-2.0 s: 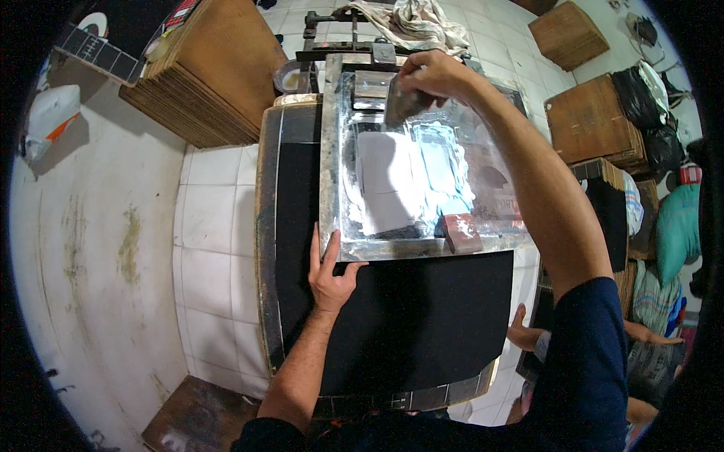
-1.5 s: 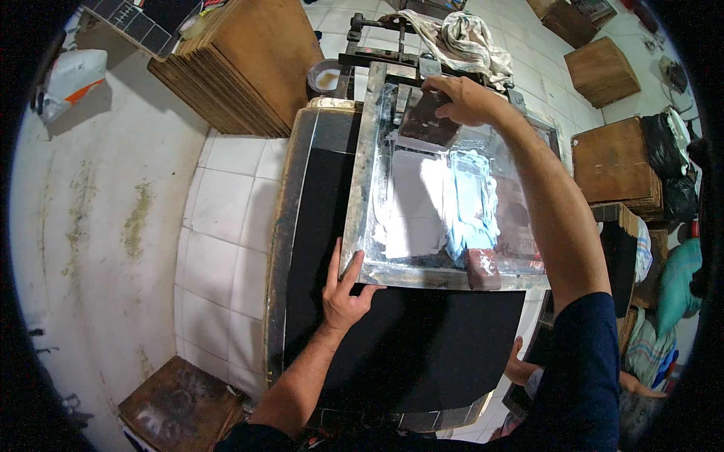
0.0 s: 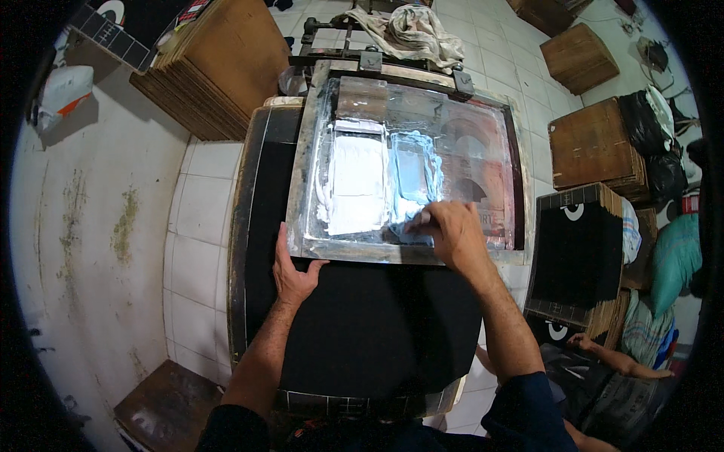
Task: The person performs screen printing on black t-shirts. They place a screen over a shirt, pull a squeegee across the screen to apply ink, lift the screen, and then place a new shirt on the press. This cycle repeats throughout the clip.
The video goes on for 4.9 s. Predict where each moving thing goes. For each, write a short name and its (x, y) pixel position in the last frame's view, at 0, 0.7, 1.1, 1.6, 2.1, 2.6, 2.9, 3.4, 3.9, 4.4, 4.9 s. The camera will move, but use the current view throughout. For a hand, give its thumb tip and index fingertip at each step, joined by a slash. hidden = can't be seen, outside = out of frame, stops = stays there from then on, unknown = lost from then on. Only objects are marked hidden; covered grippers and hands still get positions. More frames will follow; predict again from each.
screen printing frame: (413, 169) (410, 166) (414, 172) (457, 14) (502, 18) (501, 8) (506, 15) (451, 11) (463, 8) (468, 8) (474, 10)
small reddish squeegee: (423, 224) (418, 224) (430, 247) (574, 17) hidden hidden hidden outside outside outside outside
board with black shirt: hidden hidden hidden hidden (283, 287) (282, 295) (269, 286) (154, 347) (325, 282) (326, 245) (381, 260)
left hand: (327, 257)/(283, 224) (327, 260)/(288, 227) (326, 256)/(273, 216) (225, 263)/(223, 262) (268, 368)/(264, 360) (254, 368)/(244, 356) (238, 373)/(234, 371) (121, 344)/(119, 352) (459, 441)/(474, 431) (207, 327)/(208, 329) (232, 331)/(244, 343)
right hand: (429, 229)/(426, 217) (430, 233)/(423, 219) (427, 252)/(440, 237) outside/(570, 10) (579, 12)/(569, 2) (617, 160)/(616, 147) (613, 57)/(609, 46) outside outside outside outside

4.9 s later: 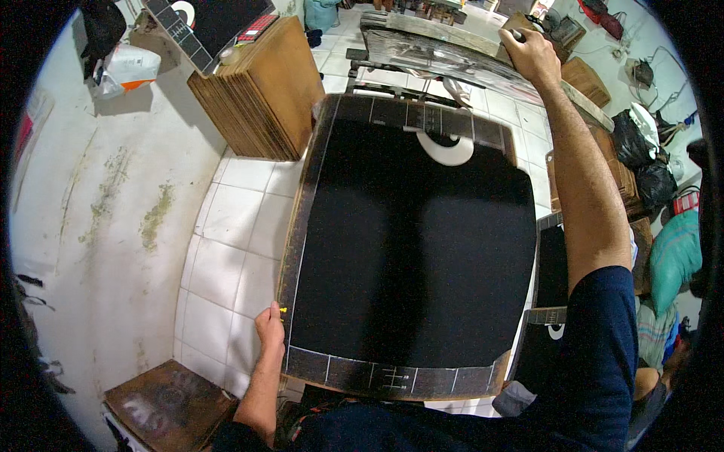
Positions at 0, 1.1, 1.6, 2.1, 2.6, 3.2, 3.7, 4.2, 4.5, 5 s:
screen printing frame: (475, 59) (471, 57) (470, 45) (454, 41) (468, 46) (442, 145) (428, 172) stops
small reddish squeegee: (517, 36) hidden (515, 15) hidden hidden (478, 166) (441, 189) (433, 151) (437, 166) (440, 163)
board with black shirt: (407, 249) (387, 259) (387, 259) (383, 260) (379, 265) (387, 274) stops
left hand: (272, 302)/(281, 316) (289, 323)/(271, 321) (285, 310)/(266, 314) (408, 148)/(403, 129) (415, 152)/(408, 139) (334, 179)/(349, 170) (370, 235)/(338, 200) (373, 242)/(339, 203) stops
right hand: (500, 32)/(513, 31) (504, 12)/(518, 24) (502, 13)/(517, 24) (503, 2)/(520, 15) outside (461, 164)/(477, 166) (448, 203)/(443, 192) (437, 157)/(437, 151) (443, 175)/(442, 167) (442, 175)/(445, 165)

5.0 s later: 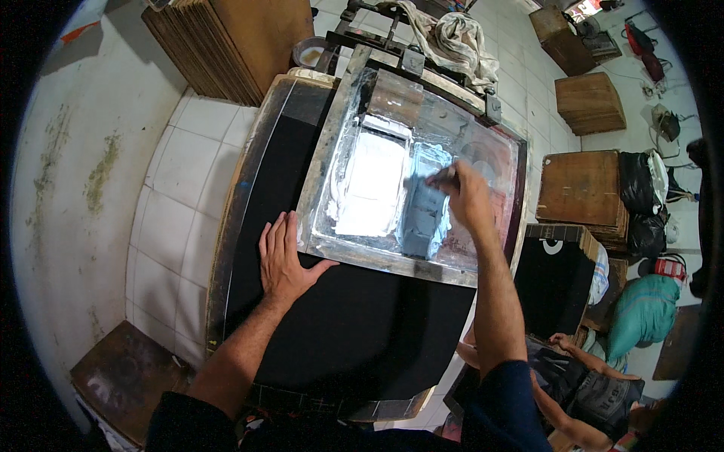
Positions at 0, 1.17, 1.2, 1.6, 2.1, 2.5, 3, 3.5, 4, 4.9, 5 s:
wide brown squeegee: (396, 97) (396, 97) (394, 98) (389, 112) (387, 158) (377, 189) (380, 194) (386, 163) (370, 205) (398, 99) (398, 99)
small reddish squeegee: (441, 179) (424, 258) (424, 258) (424, 258) (424, 258) (424, 258) (424, 258) (424, 258) (425, 258) (426, 258) (428, 254)
right hand: (438, 189)/(446, 176) (409, 122)/(415, 92) (402, 107)/(406, 74) (399, 129)/(401, 97) (398, 164)/(397, 153) (397, 196)/(389, 186) (400, 204)/(393, 187) (392, 177)/(394, 153) (386, 211)/(387, 198) (414, 299)/(428, 253) (428, 277)/(434, 247)

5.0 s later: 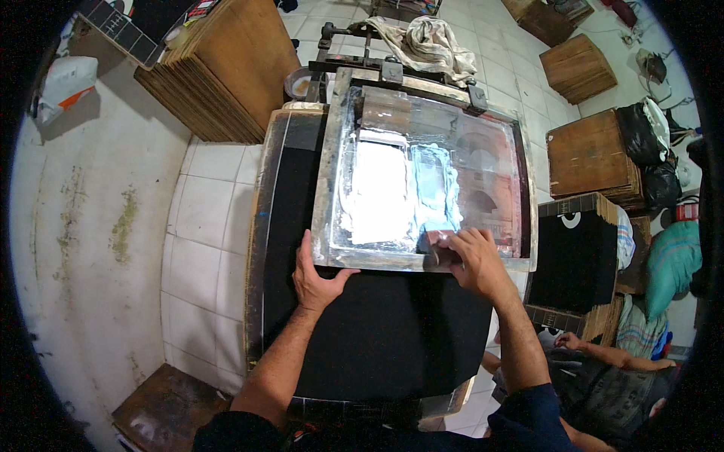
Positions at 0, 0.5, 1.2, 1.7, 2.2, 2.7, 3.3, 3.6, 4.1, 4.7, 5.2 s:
screen printing frame: (423, 175) (424, 177) (429, 180) (466, 124) (500, 27) (511, 20) (479, 15) (475, 10) (479, 22) (491, 29) (488, 23)
small reddish squeegee: (441, 246) (441, 206) (440, 252) (540, 141) (594, 22) (577, 4) outside outside outside outside hidden
board with black shirt: hidden hidden hidden hidden (280, 298) (295, 295) (206, 260) (265, 256) (347, 236) (398, 264) (373, 260)
left hand: (355, 269)/(305, 230) (352, 271)/(305, 233) (350, 264)/(306, 227) (367, 171)/(265, 104) (269, 361)/(269, 359) (254, 379)/(249, 374) (125, 330)/(120, 335) outside (231, 340)/(208, 340) (242, 346)/(249, 360) (260, 361)/(253, 360)
right hand: (447, 269)/(446, 240) (447, 207)/(442, 195) (445, 267)/(439, 248) (528, 134)/(545, 136) (571, 10)/(583, 13) (590, 4)/outside outside outside outside outside outside

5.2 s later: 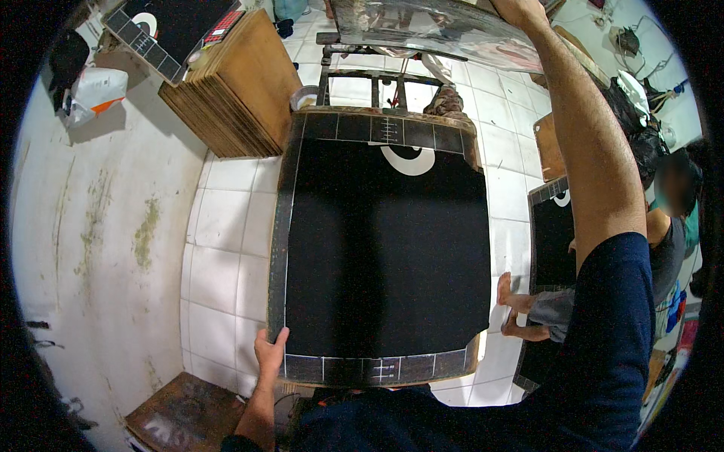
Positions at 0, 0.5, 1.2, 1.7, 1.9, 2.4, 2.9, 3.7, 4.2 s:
screen printing frame: (447, 28) (444, 29) hidden hidden hidden (459, 31) (432, 149) (344, 151) (320, 128)
board with black shirt: (382, 249) (379, 252) (369, 260) stops
left hand: (284, 330)/(277, 332) (286, 332)/(269, 332) (419, 193)/(417, 162) (420, 191)/(418, 160) (420, 189)/(420, 159) (411, 177)/(403, 143) (333, 199)/(344, 206) (255, 207)/(260, 213) (293, 205)/(288, 207)

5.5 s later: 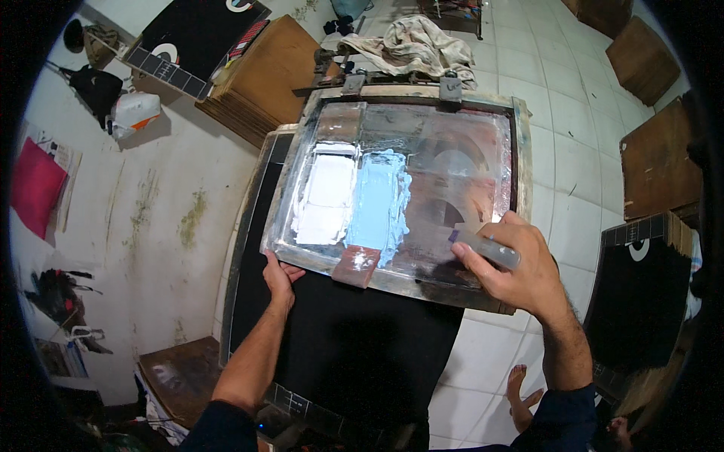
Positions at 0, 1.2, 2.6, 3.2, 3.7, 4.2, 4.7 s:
screen printing frame: (402, 192) (388, 195) (392, 196) (384, 184) stops
small reddish squeegee: (355, 267) (355, 267) (353, 264) (427, 241) (422, 161) (385, 178) (387, 174)
small clear bottle: (486, 249) (495, 263) hidden hidden hidden hidden hidden
left hand: (265, 248)/(287, 251) (237, 244)/(259, 243) (274, 249)/(297, 254) (303, 273)/(271, 233) (310, 274)/(278, 234) stops
right hand: (463, 255)/(480, 248) (492, 265)/(500, 260) (361, 287)/(360, 254) (422, 236)/(444, 240) (415, 163)/(433, 155) (398, 181)/(392, 171) (399, 181)/(396, 170)

